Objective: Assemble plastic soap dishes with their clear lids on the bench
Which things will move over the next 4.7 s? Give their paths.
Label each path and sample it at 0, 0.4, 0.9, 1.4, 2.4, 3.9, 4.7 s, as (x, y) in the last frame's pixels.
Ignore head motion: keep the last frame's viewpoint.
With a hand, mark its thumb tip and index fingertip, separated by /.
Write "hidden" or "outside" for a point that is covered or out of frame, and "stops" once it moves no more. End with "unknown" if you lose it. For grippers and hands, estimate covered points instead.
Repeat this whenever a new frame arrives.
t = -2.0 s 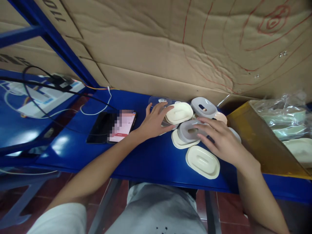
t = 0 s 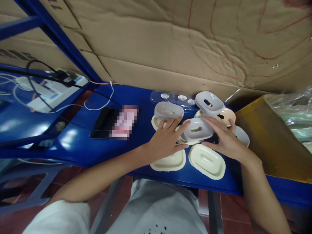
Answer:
grey slotted soap tray: (196, 129) (188, 136) (166, 159) (167, 159) (167, 159) (165, 158) (168, 155)
clear lid with sticker: (179, 100) (179, 100) (179, 100) (179, 100) (179, 106) (166, 155) (170, 153)
left hand: (187, 144)/(189, 122) (180, 147)/(185, 128) (155, 173)/(160, 151) (157, 160)/(160, 135) (172, 116)/(176, 97) (155, 169)/(156, 148) (159, 165)/(162, 144)
right hand: (202, 141)/(204, 119) (196, 149)/(195, 128) (182, 170)/(175, 160) (188, 162)/(183, 148) (195, 144)/(193, 132) (178, 171)/(174, 158) (217, 132)/(213, 125)

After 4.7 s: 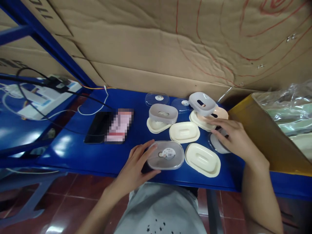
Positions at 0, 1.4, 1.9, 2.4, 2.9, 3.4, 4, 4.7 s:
cream soap dish base: (159, 124) (159, 124) (160, 126) (154, 138) (162, 158) (163, 157) hidden hidden
grey slotted soap tray: (165, 156) (130, 96) (128, 97) stops
grey slotted soap tray: (163, 114) (163, 114) (163, 114) (163, 114) (163, 114) (164, 120) (162, 156) (163, 154)
clear lid with sticker: (166, 154) (130, 93) (128, 95) stops
left hand: (156, 167)/(158, 145) (131, 101)/(121, 85) (164, 131)/(158, 107) (150, 149)/(146, 123) (156, 153)/(163, 132) (160, 131)/(164, 107) (156, 170)/(160, 142) (158, 168)/(162, 146)
right hand: (211, 132)/(207, 124) (196, 139)/(193, 134) (196, 140)/(193, 135) (194, 142)/(189, 136) (191, 143)/(185, 137) (190, 146)/(184, 133) (178, 167)/(172, 159) (177, 167)/(169, 155)

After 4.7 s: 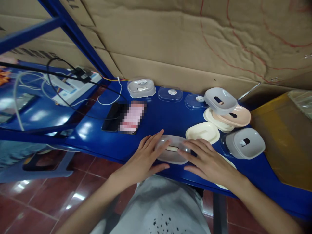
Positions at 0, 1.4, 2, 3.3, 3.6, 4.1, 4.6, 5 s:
cream soap dish base: (202, 133) (202, 133) (202, 133) (202, 133) (206, 135) (185, 129) (176, 131) (179, 134)
grey slotted soap tray: (173, 150) (172, 150) (171, 148) (164, 96) stops
grey slotted soap tray: (221, 100) (221, 100) (221, 100) (221, 100) (221, 100) (220, 101) (202, 123) (190, 130)
clear lid with sticker: (170, 94) (172, 147) (171, 147) (164, 94) stops
left hand: (167, 163)/(172, 141) (166, 160)/(174, 143) (165, 162)/(173, 146) (175, 112)/(179, 99) (196, 147)/(199, 132) (176, 142)/(175, 132) (172, 141)/(180, 124) (174, 141)/(182, 121)
right hand: (186, 164)/(179, 152) (187, 162)/(180, 149) (195, 156)/(178, 152) (209, 140)/(205, 125) (210, 138)/(205, 124) (212, 121)/(217, 105) (206, 136)/(210, 114) (198, 144)/(193, 127)

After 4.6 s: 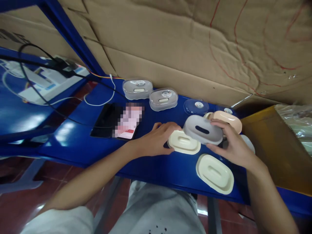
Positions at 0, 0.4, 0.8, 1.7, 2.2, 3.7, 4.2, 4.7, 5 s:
grey slotted soap tray: (203, 130) (191, 137) (186, 138) (185, 135) (183, 138) (182, 135) (180, 135) (186, 126) (185, 111)
clear lid with sticker: (196, 107) (196, 107) (196, 107) (196, 107) (196, 107) (183, 133) (181, 133) (187, 124) (186, 109)
left hand: (172, 148)/(182, 131) (174, 147)/(183, 127) (172, 147)/(181, 132) (172, 143)/(180, 132) (174, 147)/(177, 135) (173, 144)/(182, 126) (172, 146)/(179, 126) (173, 137)/(182, 123) (174, 138)/(182, 129)
right hand: (207, 144)/(212, 123) (198, 151)/(194, 134) (193, 152)/(184, 139) (193, 149)/(185, 135) (205, 125)/(201, 110) (189, 147)/(186, 130) (189, 148)/(183, 132) (194, 137)/(189, 122) (191, 121)/(190, 106)

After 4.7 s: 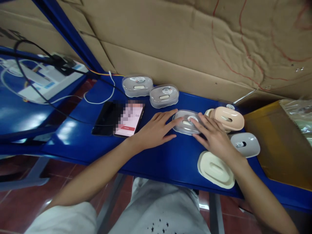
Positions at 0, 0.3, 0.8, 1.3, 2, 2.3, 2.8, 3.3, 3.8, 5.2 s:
cream soap dish base: (216, 170) (216, 170) (216, 167) (192, 143) (191, 138) (189, 135) (182, 138) hidden hidden hidden
grey slotted soap tray: (187, 123) (186, 107) stops
grey slotted soap tray: (245, 145) (245, 145) (245, 145) (245, 145) (229, 143) (224, 138) (191, 135) (184, 134) (184, 134) (186, 136)
clear lid with sticker: (188, 121) (187, 105) stops
clear lid with sticker: (230, 143) (230, 143) (230, 143) (230, 143) (230, 143) (230, 143) (230, 143) (230, 143) (230, 143) (221, 147)
left hand: (174, 134)/(183, 119) (175, 135)/(183, 125) (180, 147)/(189, 138) (178, 150)/(188, 139) (178, 146)/(187, 133) (175, 143)/(186, 128) (172, 142)/(185, 124) (177, 145)/(183, 128) (175, 143)/(183, 129) (174, 144)/(183, 126)
right hand: (195, 134)/(190, 118) (192, 118)/(191, 102) (214, 180)/(213, 159) (229, 151)/(222, 135) (230, 153)/(231, 131) (222, 147)/(225, 126) (192, 150)/(194, 127) (184, 147)/(184, 130) (184, 147)/(183, 132) (214, 156)/(212, 137)

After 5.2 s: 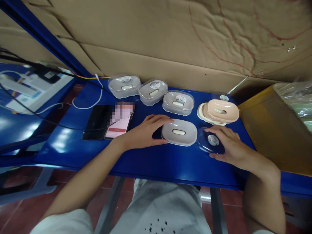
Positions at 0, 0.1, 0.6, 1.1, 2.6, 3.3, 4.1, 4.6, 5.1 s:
cream soap dish base: (208, 115) (208, 115) (208, 115) (208, 115) (208, 115) (208, 115) (208, 115) (210, 116) (188, 137)
grey slotted soap tray: (179, 133) (179, 133) (186, 138) (184, 139) (183, 138) (167, 124) (156, 115) stops
peach slotted soap tray: (223, 110) (223, 110) (223, 110) (223, 110) (223, 110) (223, 111) (190, 134) (186, 139) (184, 145)
clear lid with sticker: (211, 140) (212, 140) (189, 137) (184, 138) (182, 136) (166, 122) (156, 112) stops
left hand: (167, 142)/(175, 123) (167, 141)/(174, 122) (175, 151)/(182, 122) (174, 150)/(184, 127) (174, 149)/(182, 128) (158, 133)/(163, 116) (161, 129)/(170, 122) (174, 149)/(182, 135) (175, 147)/(183, 126)
right hand: (211, 150)/(206, 131) (211, 151)/(207, 131) (191, 152)/(187, 133) (188, 152)/(182, 137) (184, 151)/(180, 135) (214, 122)/(220, 106) (188, 150)/(181, 142) (212, 127)/(215, 110) (195, 149)/(190, 132)

